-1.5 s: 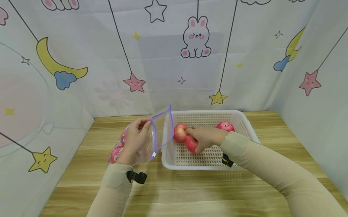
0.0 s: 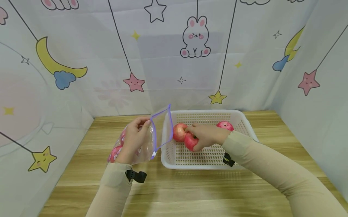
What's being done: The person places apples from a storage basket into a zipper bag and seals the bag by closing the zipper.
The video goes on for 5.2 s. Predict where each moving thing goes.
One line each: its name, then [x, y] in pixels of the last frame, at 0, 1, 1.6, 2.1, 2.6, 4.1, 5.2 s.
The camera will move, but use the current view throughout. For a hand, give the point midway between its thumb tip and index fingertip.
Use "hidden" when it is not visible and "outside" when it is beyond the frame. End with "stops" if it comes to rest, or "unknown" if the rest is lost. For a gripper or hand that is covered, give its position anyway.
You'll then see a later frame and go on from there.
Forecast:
red apple: [192, 142] [190, 140] [188, 139] [186, 138] [183, 136] [173, 133] [164, 135]
right hand: [185, 139] [185, 139] [182, 137] [180, 137] [178, 136] [168, 133] [158, 135]

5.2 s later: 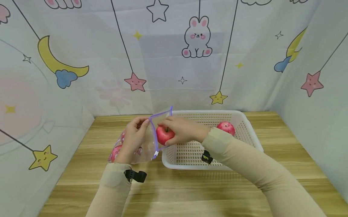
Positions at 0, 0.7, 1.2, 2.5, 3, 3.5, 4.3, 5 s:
red apple: [165, 134] [162, 134] [151, 142] [143, 148] stops
right hand: [159, 134] [157, 134] [158, 135] [169, 132] [171, 133] [173, 132] [175, 132] [177, 131]

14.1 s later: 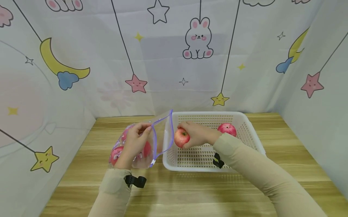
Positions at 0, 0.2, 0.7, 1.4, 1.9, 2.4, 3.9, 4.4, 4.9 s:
red and yellow apple: [182, 137] [182, 138] [182, 138] [182, 137] [182, 137] [181, 137] [171, 139] [167, 140] [164, 140]
right hand: [177, 137] [178, 136] [178, 137] [178, 138] [177, 137] [176, 136] [166, 140] [162, 141] [159, 140]

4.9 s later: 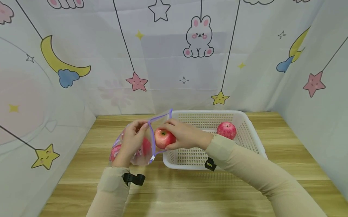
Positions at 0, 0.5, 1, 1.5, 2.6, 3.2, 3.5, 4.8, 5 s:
red and yellow apple: [165, 138] [165, 138] [152, 144] [148, 148] stops
right hand: [160, 138] [160, 138] [159, 135] [161, 134] [172, 133] [177, 132] [179, 131] [188, 126] [189, 126]

